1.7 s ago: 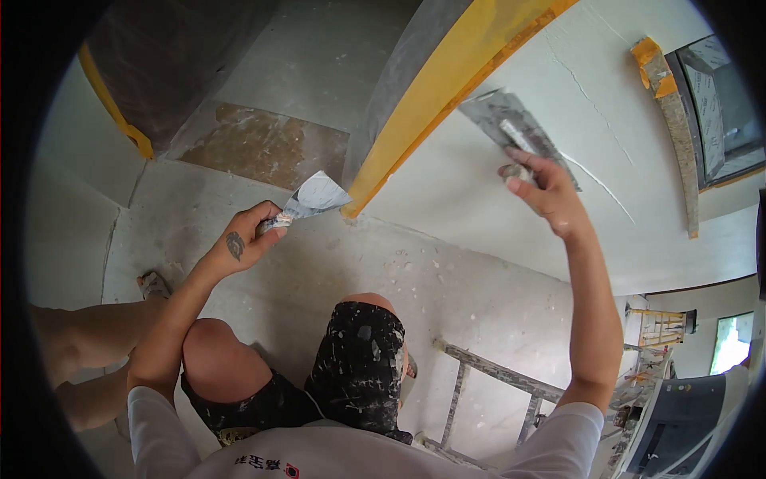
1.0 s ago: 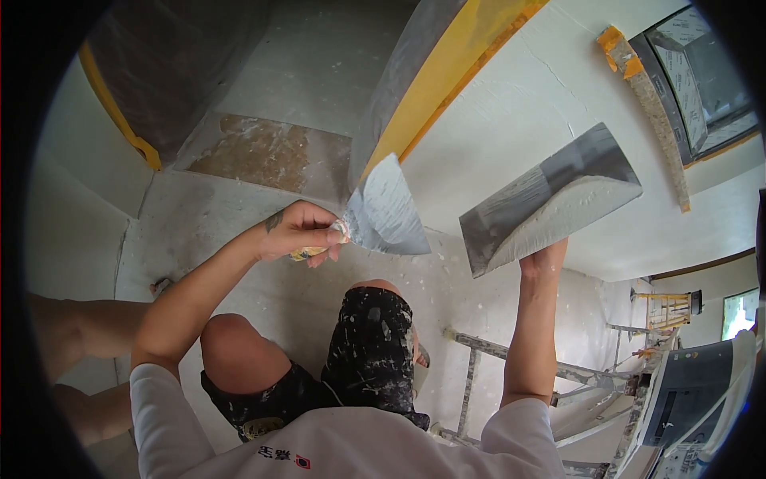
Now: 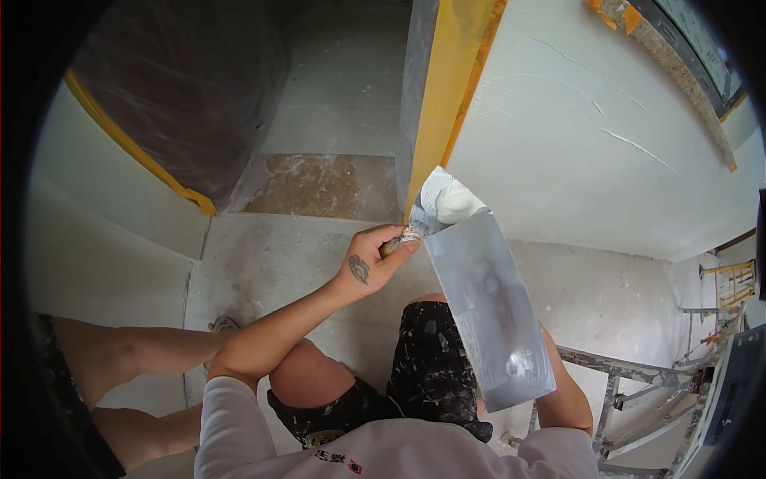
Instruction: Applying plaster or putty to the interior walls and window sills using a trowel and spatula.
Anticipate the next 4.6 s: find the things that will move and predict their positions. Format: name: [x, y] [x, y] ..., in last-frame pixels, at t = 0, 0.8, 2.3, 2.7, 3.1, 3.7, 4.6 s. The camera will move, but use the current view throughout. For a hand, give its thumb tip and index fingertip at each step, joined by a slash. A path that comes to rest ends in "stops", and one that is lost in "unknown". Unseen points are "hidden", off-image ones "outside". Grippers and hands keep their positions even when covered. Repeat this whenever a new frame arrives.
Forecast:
putty knife with yellow handle: [432, 208] [401, 206] [422, 234] [409, 216] [411, 232] [386, 217] [368, 280]
rectangular steel plastering trowel: [488, 307] [550, 217] [504, 231] [513, 167] [557, 87] [459, 219] [447, 263]
left hand: [412, 247]/[415, 239] [390, 238]/[397, 246] [393, 258]/[409, 268] [376, 249]/[401, 257] [378, 266]/[400, 274] [354, 244]/[375, 254] [354, 298]/[357, 307]
right hand: [501, 262]/[489, 259] [589, 226]/[562, 230] [545, 232]/[518, 238] [540, 190]/[520, 199] [564, 102]/[561, 117] [455, 235]/[468, 232] [444, 297]/[454, 297]

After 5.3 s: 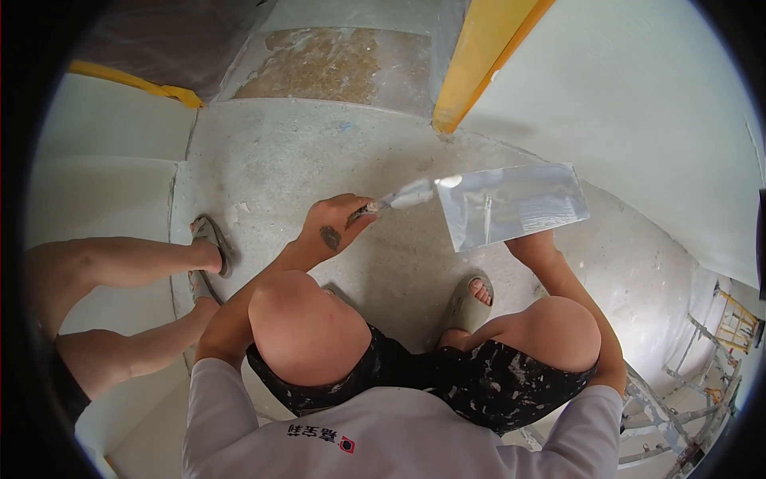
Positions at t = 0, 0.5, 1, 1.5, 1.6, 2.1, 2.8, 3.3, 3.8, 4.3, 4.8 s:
putty knife with yellow handle: [405, 195] [362, 192] [365, 197] [377, 186] [374, 183] [389, 207] [361, 195] [363, 196] [380, 197] [460, 174] [578, 82]
rectangular steel plastering trowel: [512, 206] [500, 160] [520, 132] [497, 195] [482, 204] [485, 213] [503, 154] [550, 119] [633, 106] [498, 175] [681, 227]
left hand: [371, 214]/[370, 199] [342, 217]/[349, 225] [344, 222]/[353, 229] [361, 214]/[361, 228] [358, 214]/[360, 225] [360, 219]/[359, 209] [341, 227]/[342, 231] [343, 227]/[344, 234] [351, 225]/[359, 231] [414, 192]/[422, 208] [538, 120]/[540, 139]
right hand: [494, 226]/[496, 204] [483, 181]/[494, 166] [507, 159]/[518, 132] [484, 237]/[486, 217] [475, 249]/[476, 230] [479, 245]/[479, 220] [487, 173]/[497, 152] [535, 151]/[545, 124] [587, 204]/[603, 176] [518, 190]/[527, 186] [700, 267]/[681, 253]

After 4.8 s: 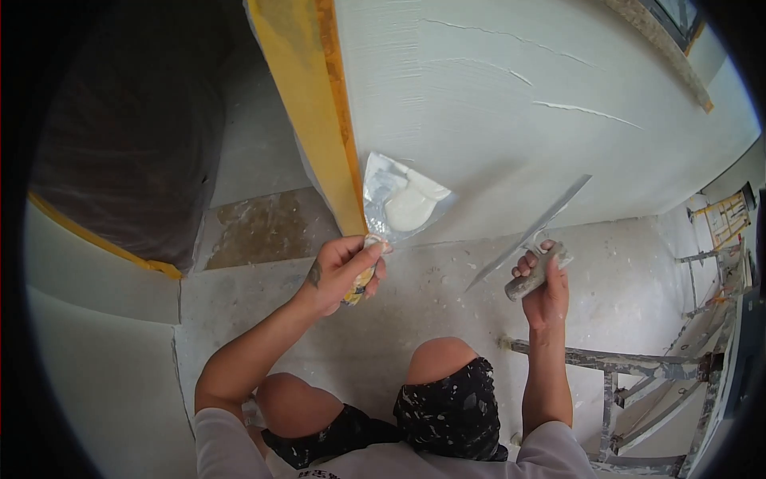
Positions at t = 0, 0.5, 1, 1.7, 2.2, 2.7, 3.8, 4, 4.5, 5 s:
putty knife with yellow handle: [394, 210] [386, 268] hidden [343, 333] [413, 278] [441, 255] [365, 287] [366, 286] [350, 302] [371, 284]
rectangular steel plastering trowel: [531, 235] [433, 288] [401, 79] [621, 147] [578, 225] [478, 267] [599, 198] [639, 163] [575, 127] [541, 182]
left hand: [377, 248]/[388, 254] [342, 267]/[342, 252] outside/[175, 448] unknown
right hand: [566, 246]/[545, 250] [420, 305]/[415, 270] [341, 132]/[365, 127] [603, 147]/[605, 161] [577, 234]/[573, 226] [494, 259]/[498, 268] [609, 200]/[604, 205] [647, 168]/[644, 175] [577, 137]/[579, 159] [532, 193]/[534, 179]

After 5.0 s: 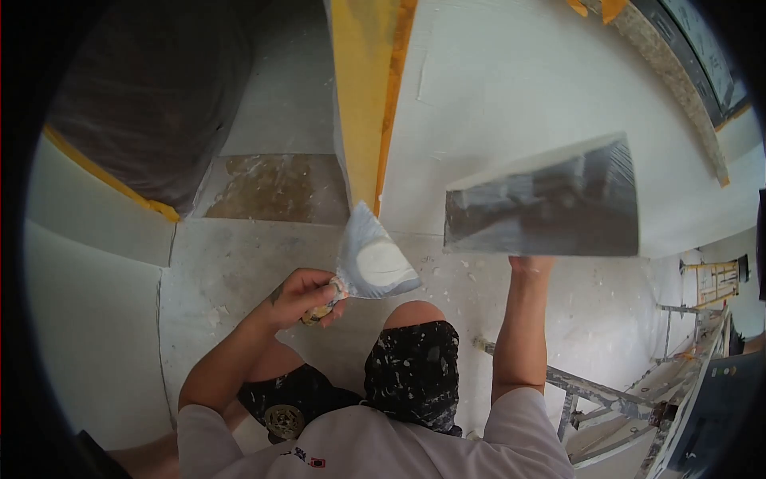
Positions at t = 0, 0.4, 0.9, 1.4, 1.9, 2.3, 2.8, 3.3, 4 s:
putty knife with yellow handle: [370, 263] [387, 241] [355, 274] [352, 275] [429, 262] [362, 229] [358, 237] [372, 239] [400, 258]
rectangular steel plastering trowel: [545, 204] [456, 222] [465, 78] [417, 230] [461, 251] [616, 202] [660, 173] [590, 119] [527, 60]
left hand: [330, 283]/[341, 293] [348, 276]/[359, 291] [322, 305]/[333, 315] [314, 308]/[328, 313] [392, 283]/[396, 293] [332, 252]/[350, 261] [332, 258]/[337, 271] [340, 259]/[346, 272] [360, 277]/[367, 287]
right hand: [534, 212]/[538, 200] [473, 235]/[484, 232] [509, 103]/[456, 133] [406, 255]/[411, 261] [470, 277]/[474, 270] [617, 209]/[611, 217] [669, 183]/[664, 192] [594, 134]/[599, 147] [563, 79]/[588, 86]

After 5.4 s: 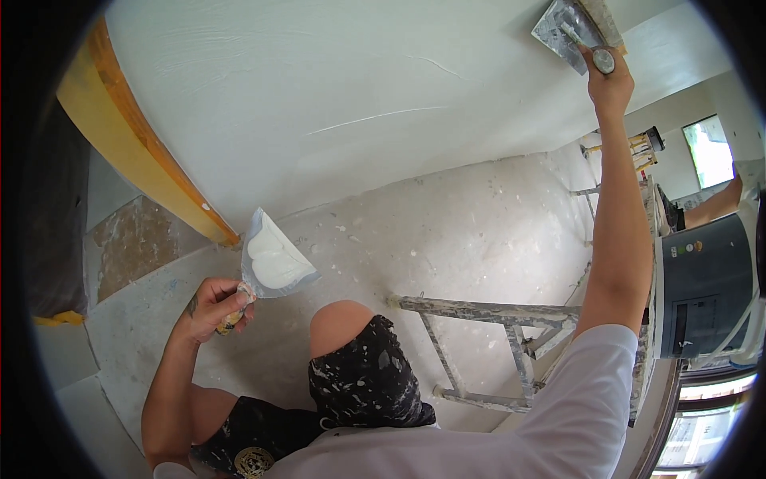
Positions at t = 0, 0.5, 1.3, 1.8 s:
putty knife with yellow handle: [268, 265] [258, 264] [227, 271] [211, 301]
rectangular steel plastering trowel: [572, 35] [562, 30] [514, 126] [471, 95]
left hand: [246, 296]/[252, 304] [237, 297]/[242, 303] [214, 304]/[221, 309] [200, 346]/[210, 344]
right hand: [581, 46]/[595, 53] [578, 45]/[589, 46] [521, 126]/[520, 131] [473, 108]/[468, 123]

